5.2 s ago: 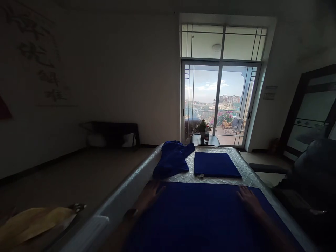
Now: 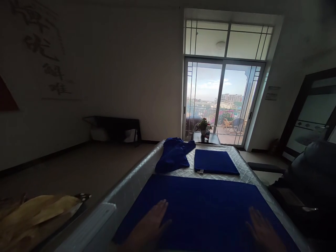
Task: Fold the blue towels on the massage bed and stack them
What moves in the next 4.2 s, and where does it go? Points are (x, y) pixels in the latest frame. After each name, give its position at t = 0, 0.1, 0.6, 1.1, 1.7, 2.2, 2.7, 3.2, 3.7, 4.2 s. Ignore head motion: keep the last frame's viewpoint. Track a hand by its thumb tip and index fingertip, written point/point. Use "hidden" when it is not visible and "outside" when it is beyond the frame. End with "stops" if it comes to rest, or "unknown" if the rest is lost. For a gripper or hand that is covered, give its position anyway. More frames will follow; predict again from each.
left hand: (169, 223)/(167, 206) (190, 222)/(187, 205) (185, 214)/(183, 198) unknown
right hand: (247, 227)/(246, 215) (227, 218)/(229, 205) (219, 218)/(221, 204) (265, 228)/(261, 217) (206, 198)/(208, 189) unknown

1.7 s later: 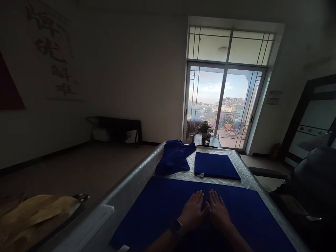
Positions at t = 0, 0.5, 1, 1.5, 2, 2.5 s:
left hand: (209, 205)/(205, 194) (161, 194)/(155, 185) (178, 191)/(174, 184) (203, 190)/(200, 183) (161, 181)/(158, 175) (161, 182)/(158, 175)

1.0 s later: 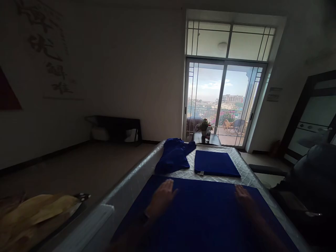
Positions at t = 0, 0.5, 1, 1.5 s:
left hand: (177, 190)/(174, 183) (203, 189)/(200, 182) (161, 181)/(158, 174) (161, 181)/(158, 174)

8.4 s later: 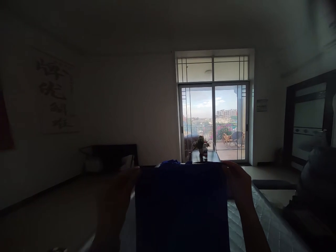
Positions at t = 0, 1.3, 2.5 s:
right hand: (222, 165)/(222, 163) (220, 167)/(223, 163) (234, 166)/(233, 167)

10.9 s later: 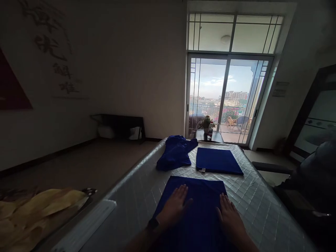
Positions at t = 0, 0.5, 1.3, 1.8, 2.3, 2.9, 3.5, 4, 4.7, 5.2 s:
left hand: (190, 200)/(189, 188) (173, 191)/(170, 183) (217, 202)/(216, 188) (194, 186)/(190, 178) (180, 183)/(175, 176) (192, 182)/(188, 177) (202, 187)/(200, 179) (178, 180)/(176, 175) (169, 177)/(170, 178) (171, 174)/(171, 174)
right hand: (217, 208)/(220, 196) (215, 193)/(216, 185) (217, 192)/(217, 183) (216, 190)/(218, 182) (216, 190)/(219, 182) (215, 190)/(218, 182) (216, 189)/(217, 182) (225, 185)/(223, 181) (223, 185)/(220, 182) (224, 182)/(222, 177)

